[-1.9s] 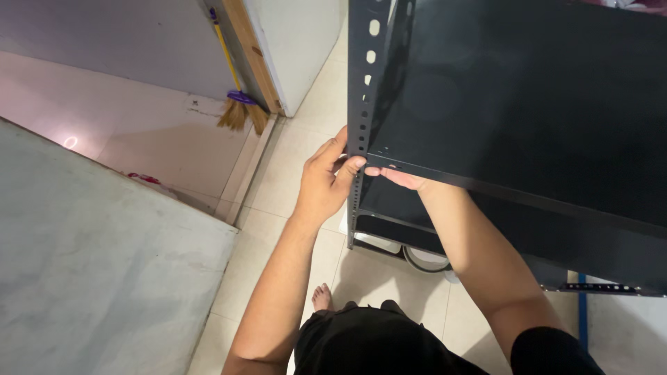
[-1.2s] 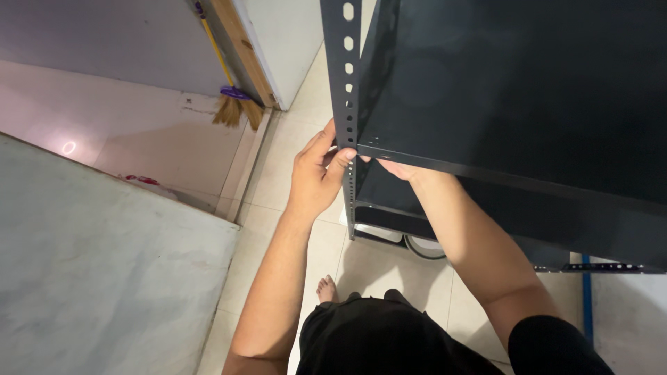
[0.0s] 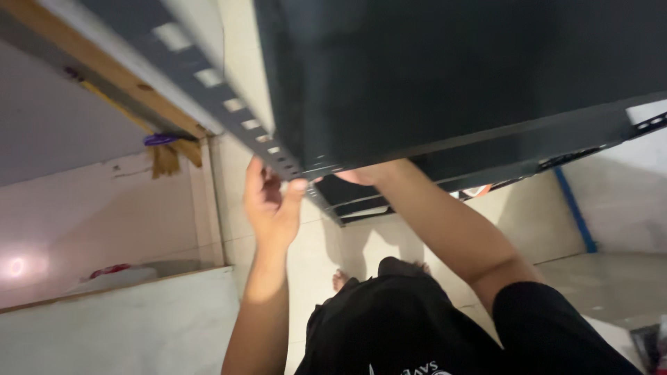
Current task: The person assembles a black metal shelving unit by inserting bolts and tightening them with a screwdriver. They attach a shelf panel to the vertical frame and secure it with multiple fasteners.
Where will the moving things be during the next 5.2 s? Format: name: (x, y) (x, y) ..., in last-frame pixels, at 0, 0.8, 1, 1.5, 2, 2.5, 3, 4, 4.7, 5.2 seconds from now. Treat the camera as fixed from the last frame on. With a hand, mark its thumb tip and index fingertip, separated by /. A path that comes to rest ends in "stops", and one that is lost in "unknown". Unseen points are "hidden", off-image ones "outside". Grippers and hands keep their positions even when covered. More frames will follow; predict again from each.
left hand: (303, 182)/(274, 149) (323, 151)/(355, 150) (343, 112)/(375, 132) (322, 18)/(353, 27) outside outside outside outside outside (479, 32)/(479, 36)
right hand: (325, 134)/(307, 137) (371, 226)/(372, 226) (357, 211)/(358, 209) (379, 63)/(386, 55) outside outside outside outside (524, 108)/(520, 113) (574, 109)/(583, 118)

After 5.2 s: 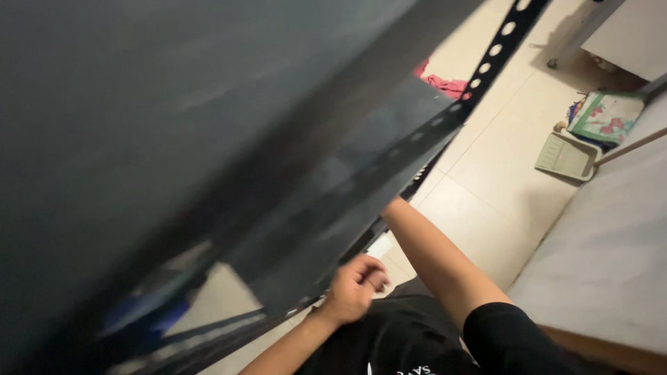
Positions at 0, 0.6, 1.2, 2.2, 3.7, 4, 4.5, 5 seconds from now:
black-handled screwdriver: hidden (502, 258) (597, 251) (355, 328) (294, 300) (323, 315) (363, 313) (334, 254)
left hand: (380, 275)/(382, 272) (462, 253)/(461, 253) (522, 257)/(520, 250) (287, 274)/(287, 270) (309, 274)/(313, 287) (315, 288)/(322, 298) (292, 268)/(296, 269) (296, 191)/(304, 181)
right hand: (347, 165)/(348, 155) (508, 292)/(491, 264) (579, 242)/(569, 240) (352, 316)/(354, 312) (292, 287)/(303, 280) (317, 304)/(322, 301) (348, 296)/(350, 292) (323, 240)/(327, 234)

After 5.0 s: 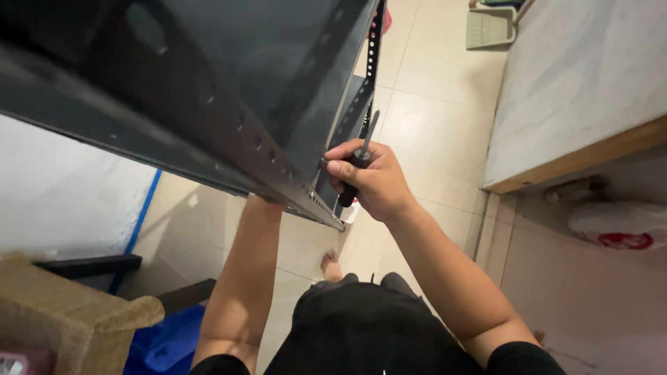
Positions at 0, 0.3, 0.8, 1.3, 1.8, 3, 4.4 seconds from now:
black-handled screwdriver: (359, 159) (351, 152) (350, 154) (348, 148) (351, 147) (357, 138) (369, 163)
small silver bolt: (324, 160) (317, 156) (316, 153) (316, 153) (318, 151) (324, 139) (321, 142)
left hand: (280, 137)/(283, 125) (275, 135)/(281, 124) (273, 133)/(282, 124) (273, 135)/(286, 126) (278, 130)/(294, 123) (277, 120)/(300, 118) (281, 131)/(314, 129)
right hand: (334, 164)/(334, 157) (325, 158)/(328, 151) (318, 158)/(322, 156) (318, 156)/(327, 150) (321, 154)/(330, 148) (328, 144)/(335, 139) (367, 169)/(369, 156)

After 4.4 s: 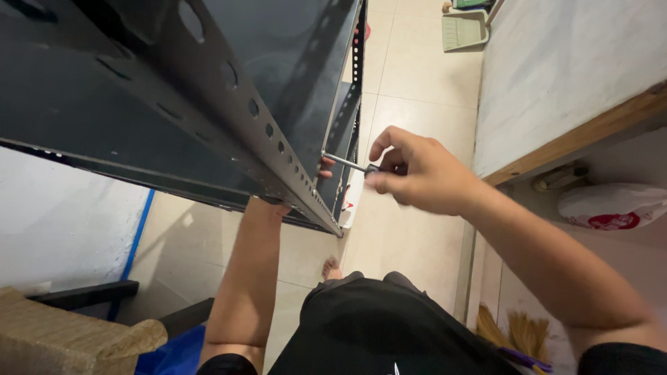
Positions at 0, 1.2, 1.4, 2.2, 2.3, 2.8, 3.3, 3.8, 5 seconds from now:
black-handled screwdriver: (373, 170) (378, 169) (379, 169) (379, 143) (379, 142) (383, 137) (385, 143) (414, 159) (298, 271)
small silver bolt: (324, 154) (331, 153) (331, 152) (332, 136) (331, 135) (338, 132) (347, 137) (365, 129) hidden
left hand: (280, 148)/(312, 142) (285, 148)/(317, 143) (301, 147)/(321, 140) (321, 130)/(327, 133) (319, 129)/(323, 133) (317, 125)/(321, 129) (323, 121)/(327, 120) (344, 109)/(349, 104) (292, 240)/(299, 228)
right hand: (372, 176)/(372, 163) (379, 169)/(386, 173) (384, 175)/(386, 162) (381, 153)/(382, 135) (377, 151)/(378, 131) (379, 154)/(382, 143) (382, 152)/(387, 142) (401, 139)/(391, 159) (282, 262)/(291, 259)

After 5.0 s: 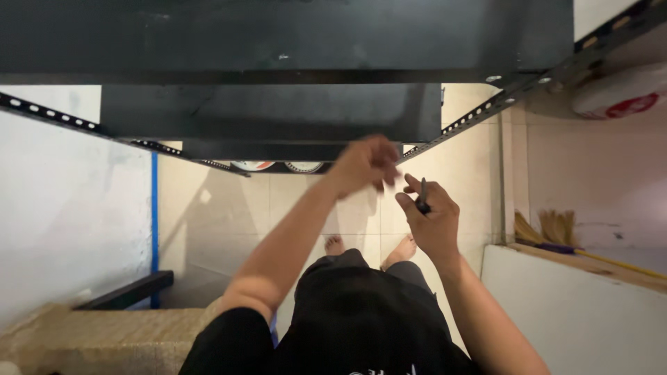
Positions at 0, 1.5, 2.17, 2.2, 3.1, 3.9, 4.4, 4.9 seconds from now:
black-handled screwdriver: (422, 200) (452, 137) (468, 120) (467, 121) (301, 215) (138, 266) (104, 298) (147, 307)
small silver bolt: hidden (417, 139) hidden hidden (275, 223) (122, 281) (90, 314) (126, 315)
small silver nut: hidden hidden hidden hidden (243, 232) (115, 296) (96, 313) (122, 315)
left hand: (390, 173)/(393, 159) (338, 122)/(335, 106) (384, 161)/(382, 153) (382, 158)/(380, 150) (245, 237)/(240, 226) (116, 300)/(109, 288) (91, 321)/(92, 313) (119, 322)/(120, 311)
right hand: (401, 195)/(408, 190) (426, 140)/(423, 138) (441, 130)/(441, 124) (443, 129)/(444, 123) (279, 220)/(276, 220) (128, 271)/(120, 273) (92, 304)/(88, 307) (133, 310)/(127, 309)

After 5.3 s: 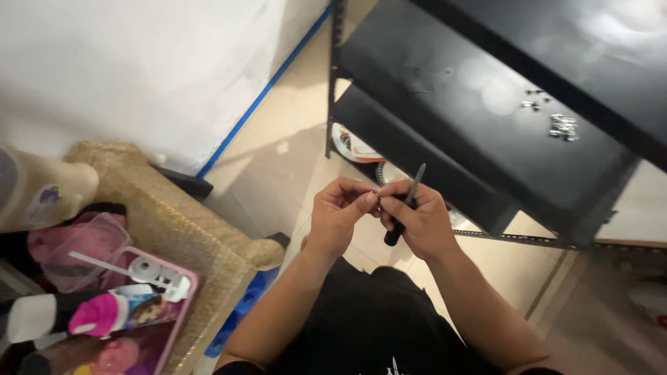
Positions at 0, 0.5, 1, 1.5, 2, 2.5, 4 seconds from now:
black-handled screwdriver: (405, 205) (565, 256) (644, 274) outside outside outside (650, 243)
small silver bolt: (377, 193) (533, 235) (615, 252) (651, 225) outside (656, 248) (626, 226)
small silver nut: (373, 193) (521, 228) hidden hidden hidden hidden hidden
left hand: (371, 197)/(369, 191) (519, 231)/(516, 224) (575, 239)/(572, 231) (604, 237)/(597, 230) (609, 243)/(603, 214) (586, 224)/(596, 229) (598, 218)/(593, 209)
right hand: (387, 200)/(382, 195) (540, 242)/(540, 239) (616, 262)/(623, 256) (661, 233)/(661, 228) outside (660, 253)/(661, 248) (626, 232)/(626, 229)

